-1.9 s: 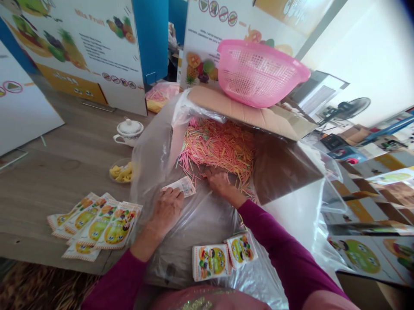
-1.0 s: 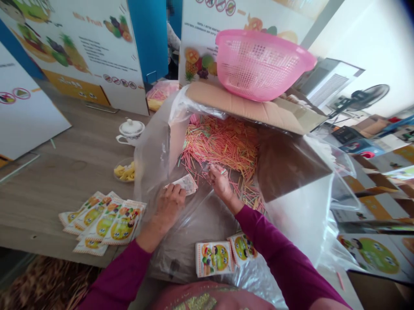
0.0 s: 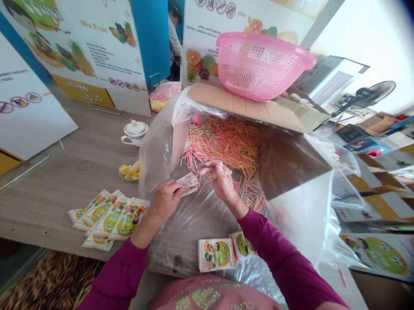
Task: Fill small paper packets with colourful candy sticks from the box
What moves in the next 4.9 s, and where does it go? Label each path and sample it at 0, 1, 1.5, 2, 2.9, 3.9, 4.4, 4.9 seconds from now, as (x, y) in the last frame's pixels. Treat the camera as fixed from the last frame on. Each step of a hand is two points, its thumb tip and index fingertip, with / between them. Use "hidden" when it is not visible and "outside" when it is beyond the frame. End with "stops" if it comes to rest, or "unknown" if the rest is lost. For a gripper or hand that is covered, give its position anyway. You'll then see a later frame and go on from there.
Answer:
small printed paper packet: (187, 183) (200, 191) (170, 203) (139, 216) (136, 219) stops
bunch of candy sticks: (215, 173) (207, 188) hidden hidden hidden hidden hidden hidden
bunch of candy sticks: hidden hidden hidden hidden hidden hidden (235, 175) (231, 183)
left hand: (182, 187)/(185, 191) (204, 191)/(205, 188) unknown
right hand: (218, 161)/(205, 167) (212, 181)/(201, 164) (202, 185)/(205, 181) (210, 177)/(207, 175) (227, 186)/(232, 183) unknown

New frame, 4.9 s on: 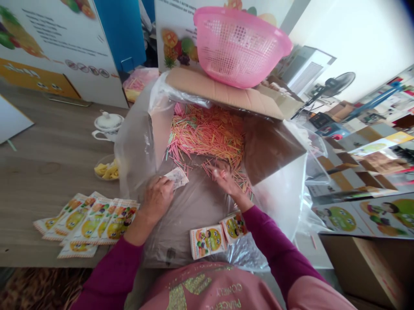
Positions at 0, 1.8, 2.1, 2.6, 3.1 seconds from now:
small printed paper packet: (175, 179) (156, 219) (122, 219) (116, 221) (116, 221)
left hand: (170, 186)/(173, 188) (156, 215)/(159, 217) (108, 217)/(109, 205) unknown
right hand: (215, 170)/(208, 167) (191, 172)/(182, 164) (189, 123)/(187, 128) unknown

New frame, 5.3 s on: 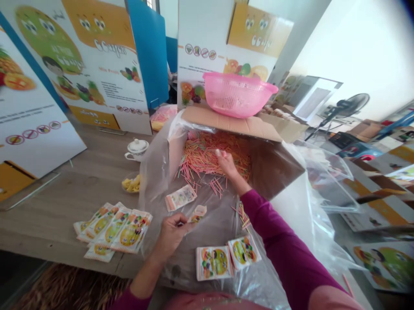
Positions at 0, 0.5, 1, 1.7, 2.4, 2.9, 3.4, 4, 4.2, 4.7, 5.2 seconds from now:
small printed paper packet: (196, 215) (188, 216) (178, 210) (206, 205) (139, 227) (136, 229) (133, 231) stops
small printed paper packet: (180, 198) (180, 198) (180, 198) (180, 198) (180, 198) (180, 198) (180, 198) (180, 198) (180, 198) (184, 194) (197, 198)
bunch of candy sticks: (221, 154) (215, 150) (208, 146) (219, 190) hidden hidden hidden hidden hidden hidden hidden
bunch of candy sticks: hidden hidden hidden hidden hidden hidden hidden (223, 187) (223, 185) (230, 175) (217, 185)
left hand: (195, 224)/(187, 229) (180, 221)/(176, 228) (176, 214)/(171, 221) (207, 212)/(202, 215) (137, 229)/(140, 227) unknown

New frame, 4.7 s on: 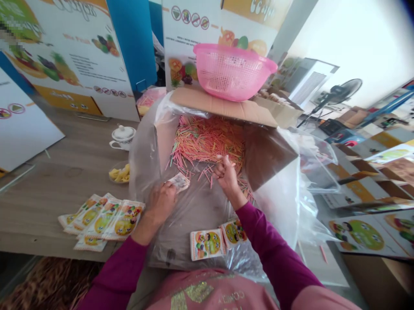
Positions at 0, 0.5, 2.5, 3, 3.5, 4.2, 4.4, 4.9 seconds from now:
small printed paper packet: (177, 183) (190, 187) hidden hidden (132, 221) stops
bunch of candy sticks: (224, 162) (210, 173) hidden hidden hidden hidden hidden hidden
bunch of candy sticks: hidden hidden hidden (212, 151) (212, 161) (212, 178) (205, 177) (191, 181)
left hand: (174, 193)/(176, 195) (194, 191)/(189, 199) unknown
right hand: (227, 149)/(219, 158) (215, 156)/(196, 166) unknown

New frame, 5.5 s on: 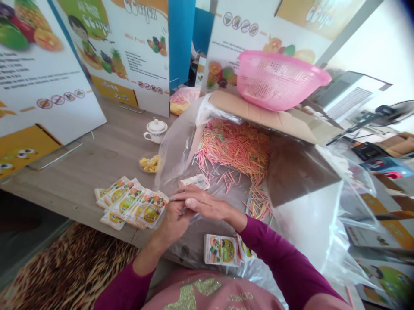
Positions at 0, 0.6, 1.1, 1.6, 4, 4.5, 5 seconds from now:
small printed paper packet: (188, 209) (174, 215) (147, 204) (143, 211) stops
bunch of candy sticks: hidden hidden hidden hidden hidden (249, 173) (228, 186)
left hand: (199, 205)/(199, 209) (176, 211)/(181, 214) (143, 211)/(158, 198) (141, 209)/(155, 195) (198, 191)/(199, 192) (194, 186)/(195, 190) (193, 189)/(194, 194)
right hand: (191, 198)/(171, 195) (201, 156)/(195, 163) (209, 124)/(210, 124) (223, 122)/(224, 129) unknown

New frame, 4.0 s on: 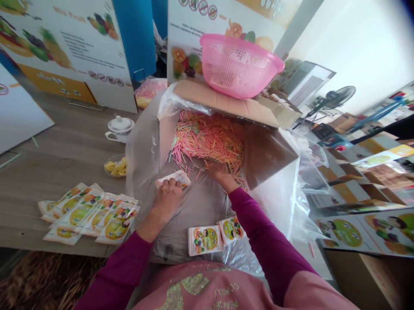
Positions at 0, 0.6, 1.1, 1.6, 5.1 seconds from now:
small printed paper packet: (173, 180) (173, 180) (177, 182) (175, 184) (124, 213)
bunch of candy sticks: hidden (225, 164) (206, 179) (215, 175) hidden
left hand: (178, 189)/(179, 190) (172, 185)/(175, 188) (172, 188)/(174, 194) (173, 190)/(174, 192) (169, 199)/(178, 196)

